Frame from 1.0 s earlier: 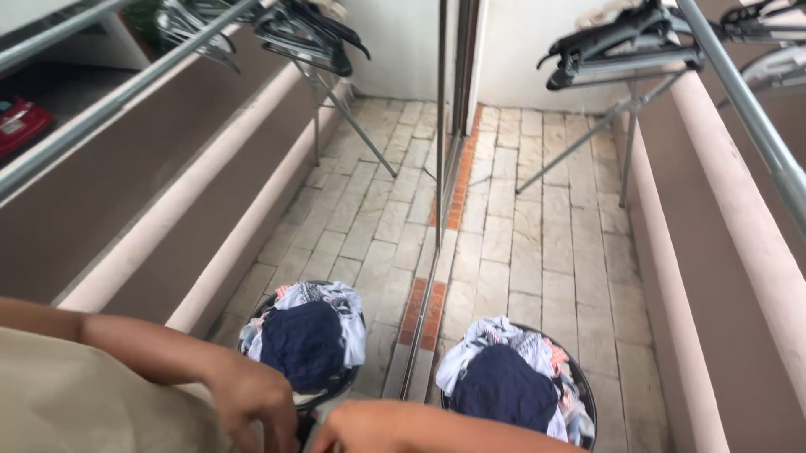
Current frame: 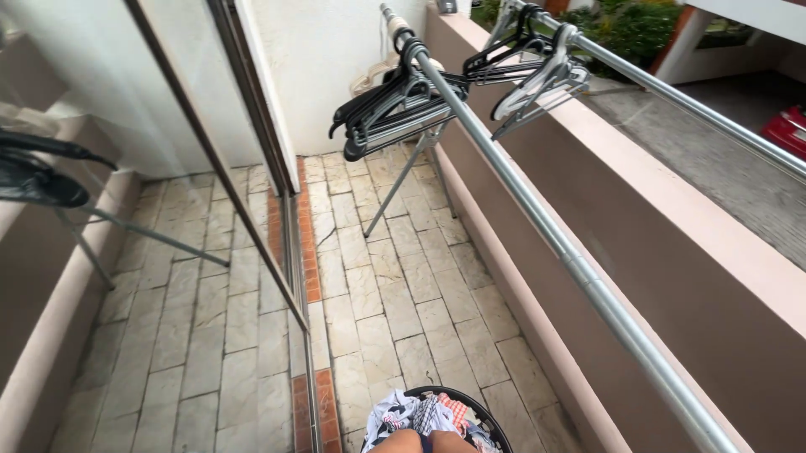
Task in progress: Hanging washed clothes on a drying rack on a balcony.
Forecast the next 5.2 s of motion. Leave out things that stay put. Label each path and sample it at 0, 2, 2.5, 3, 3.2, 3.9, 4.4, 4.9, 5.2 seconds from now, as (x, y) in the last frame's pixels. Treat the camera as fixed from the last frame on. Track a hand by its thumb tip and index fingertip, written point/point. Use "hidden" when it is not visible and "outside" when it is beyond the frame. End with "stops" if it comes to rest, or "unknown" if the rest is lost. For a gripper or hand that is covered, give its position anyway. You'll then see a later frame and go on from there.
navy blue shorts: (426, 443) (454, 397) (465, 401) (521, 377) (550, 405) outside (597, 447) (594, 423) (585, 400)
left hand: (426, 428)/(426, 425) (423, 377)/(426, 357) (470, 382)/(469, 371) (547, 301)/(557, 309) (574, 314)/(579, 314) outside (565, 349)/(587, 339) (565, 341)/(573, 326) (535, 308)/(548, 300)
right hand: outside/(437, 442) (447, 412)/(440, 400) unknown

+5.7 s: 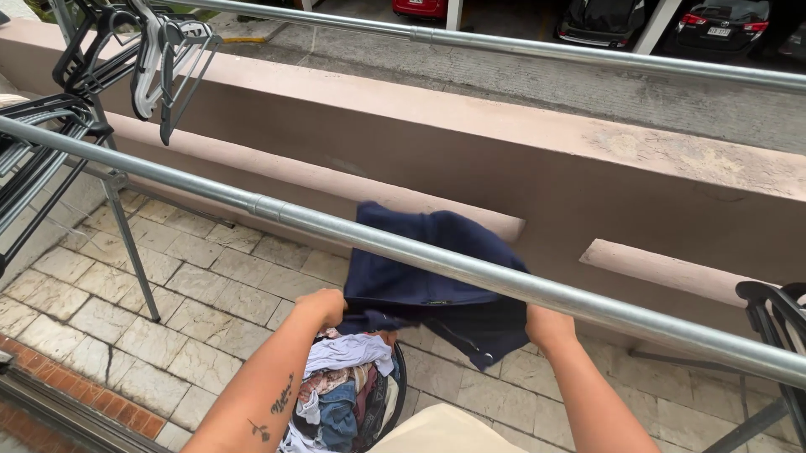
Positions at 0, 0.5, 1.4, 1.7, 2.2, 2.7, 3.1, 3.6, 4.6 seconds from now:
navy blue shorts: (435, 283) (487, 347) outside (625, 384) (595, 363) (595, 364) (519, 338) (434, 328) (306, 313)
black plastic hanger: hidden hidden outside outside outside (590, 329) (524, 251) (330, 288) (209, 269)
left hand: (329, 313)/(342, 302) (382, 280)/(400, 270) outside outside outside (613, 350)/(615, 352) (499, 303)/(489, 291) (286, 318)/(302, 302) (190, 300)/(142, 294)
right hand: (536, 310)/(525, 286) (610, 326)/(584, 311) (680, 377)/(681, 356) (677, 406)/(675, 359) (649, 368)/(655, 324) (622, 325)/(613, 287) (560, 308)/(556, 258) (468, 257)/(444, 225) (287, 266)/(284, 259)

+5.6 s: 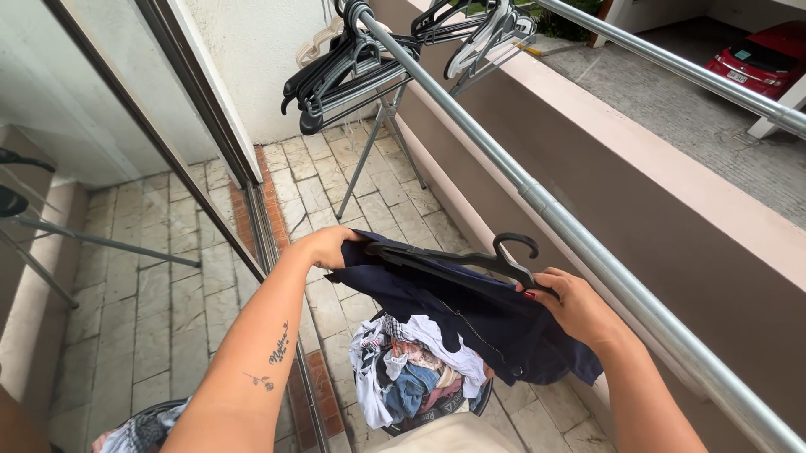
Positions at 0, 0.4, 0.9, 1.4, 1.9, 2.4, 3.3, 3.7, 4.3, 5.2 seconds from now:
navy blue shorts: (466, 315) (449, 319) (465, 284) (463, 299) (456, 280) (448, 287) (434, 263) (416, 259) (435, 262) (421, 258)
black plastic hanger: (485, 264) (446, 267) (485, 224) (463, 224) (452, 220) (462, 231) (438, 204) (413, 206) (434, 199) (433, 185)
left hand: (349, 268)/(366, 243) (381, 268)/(410, 252) (411, 263)/(414, 212) (426, 245)/(408, 226) (376, 245)/(371, 240) (433, 270)/(431, 229) (379, 227)/(382, 214) (357, 220)/(364, 209) (374, 235)/(371, 186) (343, 258)/(361, 178)
right hand: (528, 293)/(520, 287) (493, 290)/(490, 279) (524, 251)/(518, 243) (508, 247)/(503, 236) (490, 247)/(491, 236) (500, 253)/(497, 241) (546, 240)/(541, 221) (489, 252)/(496, 214) (516, 230)/(513, 220) (514, 207)/(518, 206)

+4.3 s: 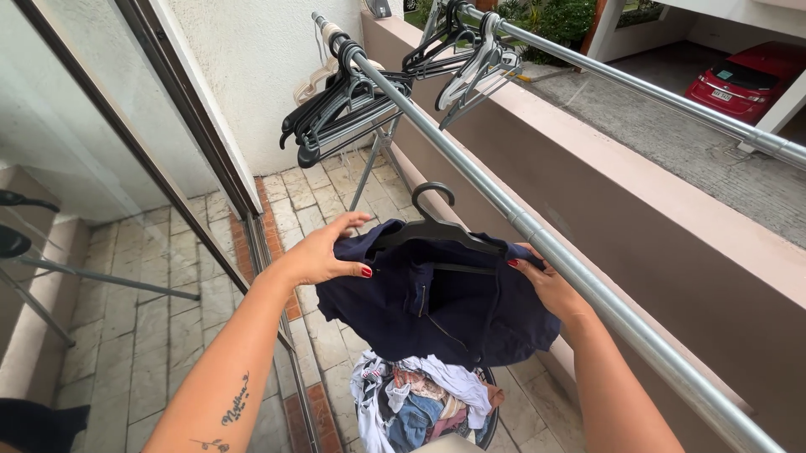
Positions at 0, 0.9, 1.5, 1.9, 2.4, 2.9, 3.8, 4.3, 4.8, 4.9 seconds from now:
navy blue shorts: (435, 296) (419, 293) (427, 295) (445, 250) (545, 156) (549, 162) (556, 181) (562, 172) stops
black plastic hanger: (431, 233) (429, 220) (436, 223) (491, 178) (579, 84) (589, 91) (590, 102) (579, 101) stops
white tank top: (453, 381) (453, 381) (453, 381) (453, 381) (453, 381) (453, 381) (453, 381) (453, 381) (438, 366) (441, 365)
left hand: (371, 271)/(368, 222) (341, 296)/(357, 215) (359, 275)/(365, 271) (415, 222)/(418, 215) (525, 134)/(520, 128) (541, 132)/(537, 126) (554, 159)/(543, 148) (539, 231)/(528, 188) (411, 389)/(403, 390) (402, 408)/(391, 404)
right hand: (514, 260)/(511, 250) (511, 237)/(516, 236) (509, 245)/(521, 220) (497, 269)/(529, 240) (508, 264)/(538, 229) (549, 298)/(558, 268) (545, 282)/(551, 253) (527, 290)/(551, 265) (456, 368)/(458, 352) (450, 385)/(453, 371)

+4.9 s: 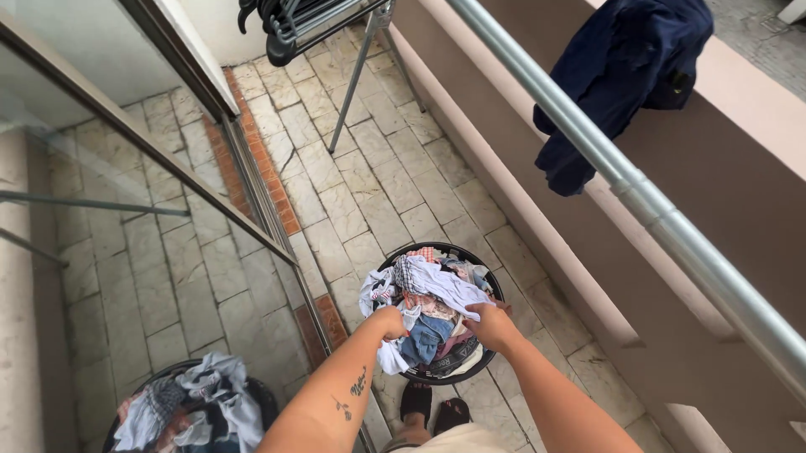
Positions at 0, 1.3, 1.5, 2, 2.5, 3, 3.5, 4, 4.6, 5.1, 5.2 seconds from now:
white tank top: (447, 287) (467, 272) (463, 261) (471, 273) (481, 254) (470, 240) (442, 261) (472, 235) (403, 262) (407, 256) (423, 244)
left hand: (411, 339)/(399, 334) (411, 333)/(411, 328) (421, 285)/(430, 295) (500, 227)/(482, 187) (495, 222)/(501, 202) (460, 202)/(444, 183) (414, 212)/(411, 221) (405, 252)/(404, 242) (344, 176)/(351, 179) (453, 226)/(490, 226) (463, 221)/(506, 200)
right hand: (464, 322)/(467, 306) (476, 269)/(475, 266) (490, 265)/(490, 263) (535, 322)/(537, 267) (594, 234)/(578, 229) (582, 194)/(566, 188) (540, 184)/(524, 183) (518, 188)/(530, 143) (483, 230)/(467, 206) (464, 240)/(466, 188) (481, 214)/(471, 204)

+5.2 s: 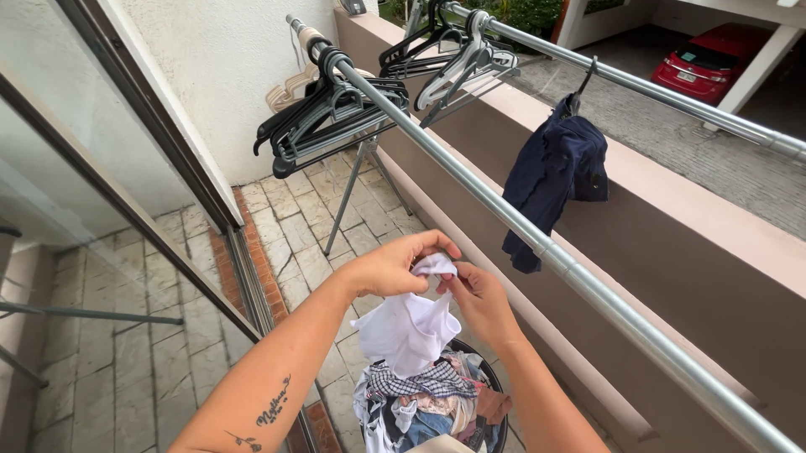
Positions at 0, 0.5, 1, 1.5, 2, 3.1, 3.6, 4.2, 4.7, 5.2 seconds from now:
white tank top: (409, 325) (500, 359) (605, 414) outside outside outside outside outside outside (489, 427)
small cream plastic hanger: hidden hidden outside outside hidden outside outside outside (553, 365) (507, 342)
left hand: (426, 287)/(456, 269) (465, 334)/(455, 329) (606, 344)/(609, 342) outside unknown
right hand: (444, 284)/(436, 277) (565, 300)/(568, 291) outside outside outside outside outside outside (613, 409)/(617, 402) (555, 378)/(558, 372)

